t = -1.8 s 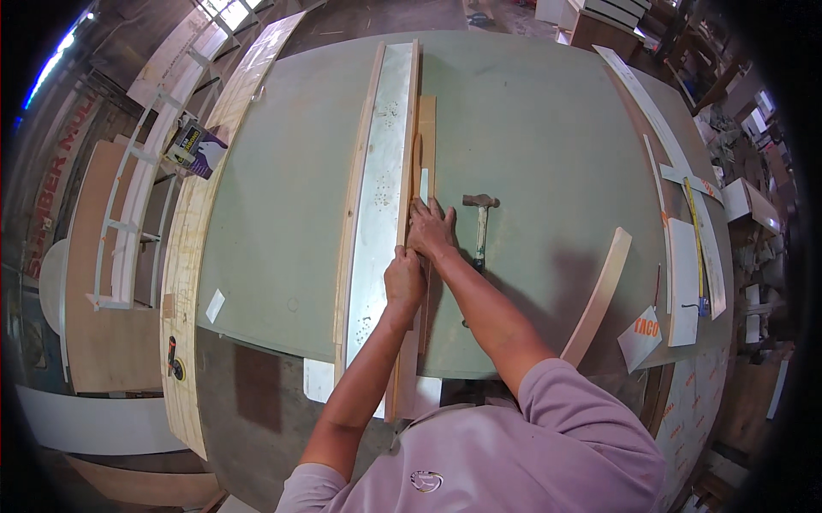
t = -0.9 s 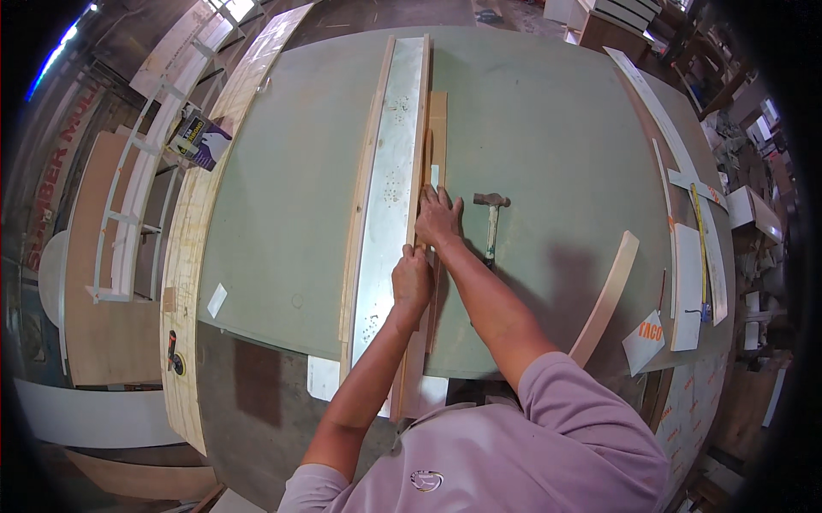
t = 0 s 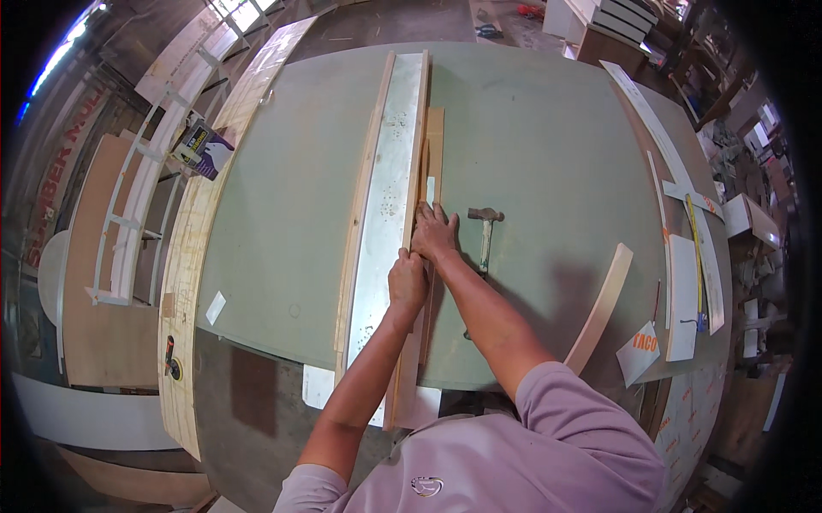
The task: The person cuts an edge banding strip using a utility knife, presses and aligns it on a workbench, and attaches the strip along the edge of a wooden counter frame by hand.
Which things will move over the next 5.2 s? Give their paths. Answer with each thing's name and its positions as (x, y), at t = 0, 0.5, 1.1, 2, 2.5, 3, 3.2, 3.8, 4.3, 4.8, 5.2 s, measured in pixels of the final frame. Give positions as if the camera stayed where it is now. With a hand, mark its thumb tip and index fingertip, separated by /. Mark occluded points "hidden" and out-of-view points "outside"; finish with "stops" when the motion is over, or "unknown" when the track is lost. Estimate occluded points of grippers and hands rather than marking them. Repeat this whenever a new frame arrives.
brown edge banding strip: (423, 199) (423, 195) (423, 194) (422, 198) (423, 192) (424, 191) (424, 190) (424, 186) (424, 184) stops
left hand: (417, 265)/(417, 263) (420, 261)/(419, 260) (421, 255)/(420, 254) (412, 294)/(408, 268) (416, 287)/(410, 258) (420, 284)/(411, 254) (423, 281)/(413, 253) (422, 274)/(415, 247) (423, 267)/(414, 241) unknown

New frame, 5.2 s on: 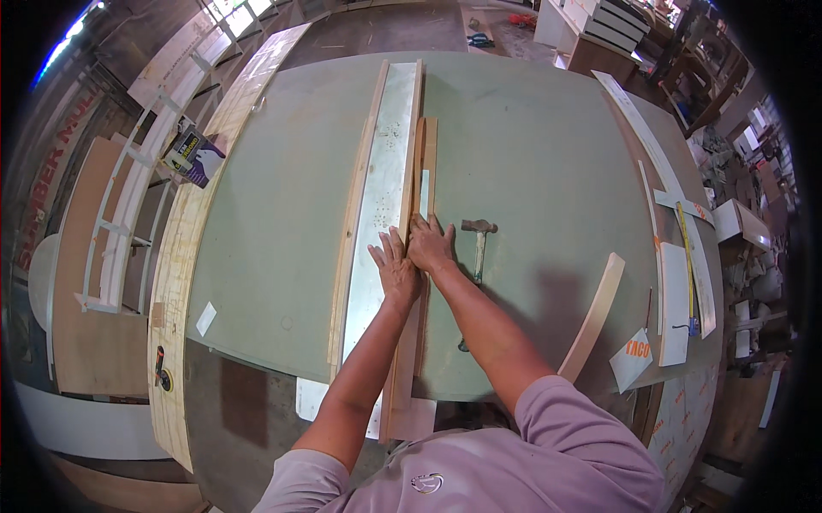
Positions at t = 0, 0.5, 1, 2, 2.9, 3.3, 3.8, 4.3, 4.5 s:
brown edge banding strip: (417, 190) (417, 188) (416, 187) (417, 185) (416, 181) (417, 184) (417, 182) (416, 176) (415, 172)
left hand: (416, 267)/(409, 237) (416, 262)/(407, 234) (418, 265)/(407, 236) (420, 263)/(406, 233) (420, 253)/(407, 226) (408, 247)/(407, 235) (385, 167)/(380, 168) (425, 128)/(408, 128) (428, 130)/(407, 125)
right hand: (413, 240)/(413, 225) (413, 243)/(412, 228) (413, 241)/(413, 226) (413, 238)/(414, 224) (414, 235)/(413, 222) (421, 251)/(415, 229) (415, 254)/(413, 237) (415, 272)/(417, 247) (413, 269)/(415, 244)

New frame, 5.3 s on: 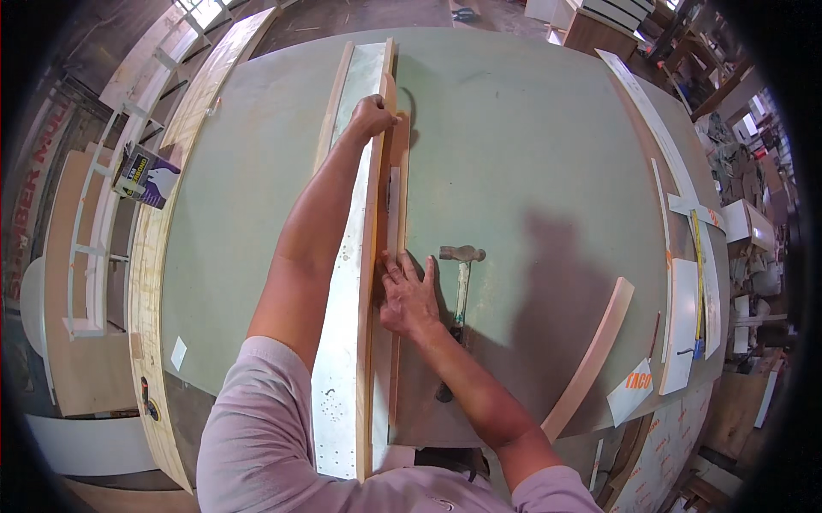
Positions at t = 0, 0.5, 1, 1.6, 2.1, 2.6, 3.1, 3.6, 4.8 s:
brown edge banding strip: (384, 180) (384, 176) (383, 184) (382, 180) (382, 178) (383, 177) (378, 168) (296, 298) (369, 341)
left hand: (397, 120)/(387, 115) (390, 123)/(381, 121) (386, 137)/(384, 130) (384, 141)/(380, 136) (381, 148)/(378, 144) (382, 148)/(371, 148) (373, 145)/(368, 142) (242, 303)/(231, 273) (364, 415)/(365, 412)
right hand: (390, 304)/(390, 272) (390, 295)/(385, 254) (386, 287)/(384, 273) (390, 263)/(385, 251) (390, 254)/(385, 250) (392, 245)/(390, 240) (398, 258)/(401, 260) (422, 316)/(385, 329) (378, 252)/(372, 259)

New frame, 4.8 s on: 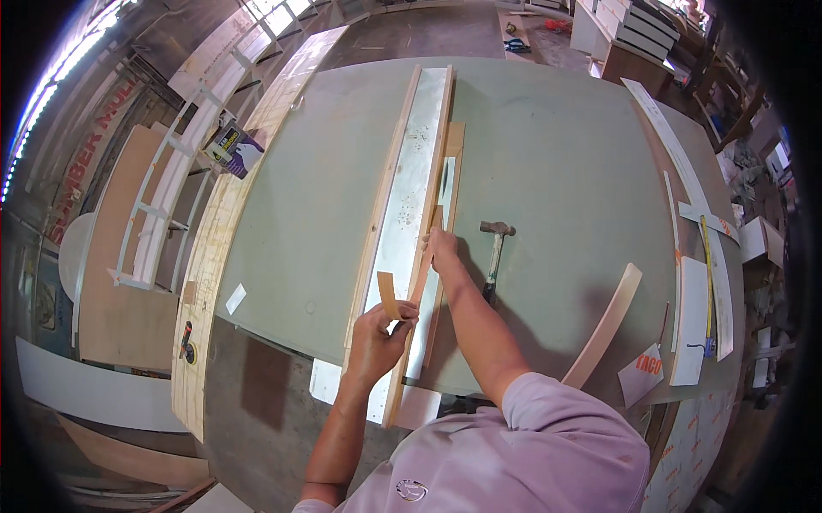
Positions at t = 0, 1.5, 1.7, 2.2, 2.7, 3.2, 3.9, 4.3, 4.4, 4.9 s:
brown edge banding strip: (419, 285) (418, 268) (422, 262) (416, 278) (289, 506) outside outside (222, 506) (213, 498) (168, 461)
left hand: (412, 320)/(413, 316) (411, 294)/(412, 285) (413, 292)/(413, 284) (410, 314)/(407, 307) (270, 512)/(271, 503) outside outside (204, 502)/(212, 503) (196, 494)/(204, 496) (155, 465)/(158, 461)
right hand: (432, 229)/(426, 234) (433, 220)/(431, 231) (434, 218)/(431, 227) (427, 211)/(425, 228) (374, 333)/(372, 352) (310, 417)/(314, 419) (298, 337)/(311, 339) (302, 327)/(318, 326) (301, 328)/(319, 326) (210, 345)/(215, 343)

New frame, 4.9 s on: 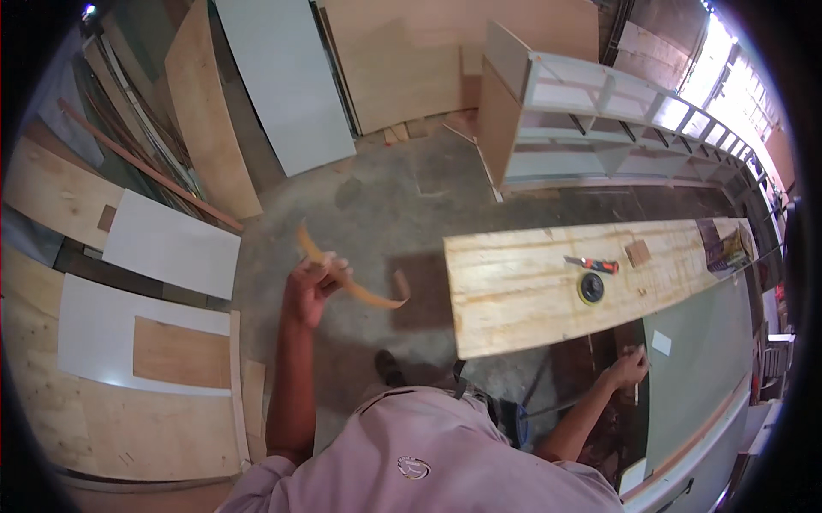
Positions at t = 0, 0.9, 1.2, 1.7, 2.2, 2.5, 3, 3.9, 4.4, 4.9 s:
brown edge banding strip: (363, 295) (424, 132) (505, 111) (527, 105) (577, 116) (626, 123) (675, 143) (723, 168) (729, 161) (738, 172)
left hand: (323, 260)/(330, 255) (261, 103)/(268, 106) (331, 100)/(333, 106) (502, 87)/(508, 96) (584, 101)/(587, 105) (626, 113)/(628, 115) (675, 133)/(676, 132) (725, 164)/(725, 166) (730, 153)/(731, 153) (736, 163)/(736, 162)
right hand: (638, 346)/(634, 345) (424, 140)/(427, 154) (493, 118)/(489, 119) (513, 107)/(513, 107) (570, 127)/(565, 127) (626, 128)/(620, 131) (674, 147)/(670, 148) (722, 169)/(717, 169) (728, 164)/(726, 166) (738, 175)/(737, 178)

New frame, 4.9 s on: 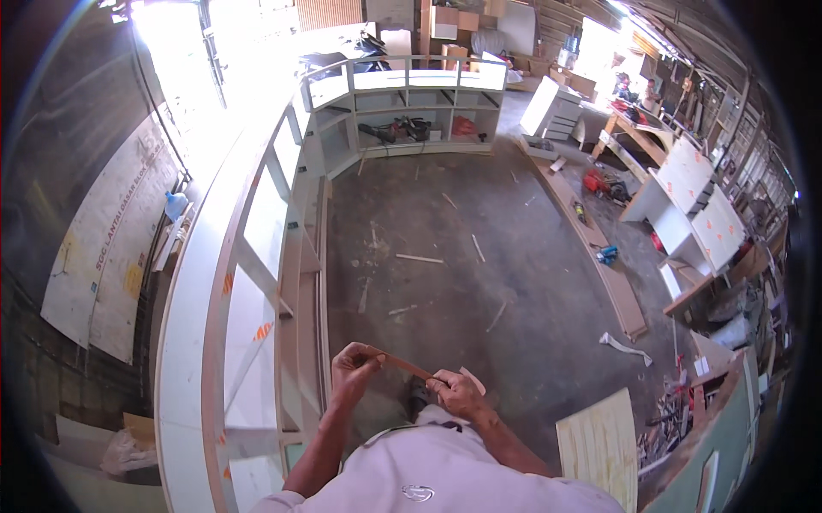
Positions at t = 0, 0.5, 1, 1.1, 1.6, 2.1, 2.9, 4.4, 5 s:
brown edge banding strip: (416, 371) (391, 234) (400, 157) (397, 149) (375, 116) (354, 106) (328, 111) (319, 109) (316, 109)
left hand: (380, 357)/(375, 353) (362, 232)/(359, 233) (381, 151)/(379, 153) (379, 147)/(376, 149) (355, 119)/(355, 122) (337, 113)/(338, 115) (315, 119)/(315, 121) stops
right hand: (429, 382)/(431, 385) (399, 236)/(405, 243) (408, 164)/(412, 168) (406, 152)/(409, 158) (378, 116)/(382, 117) (355, 103)/(359, 103) (331, 107)/(334, 106) (323, 107)/(326, 106) (318, 110)/(320, 107)

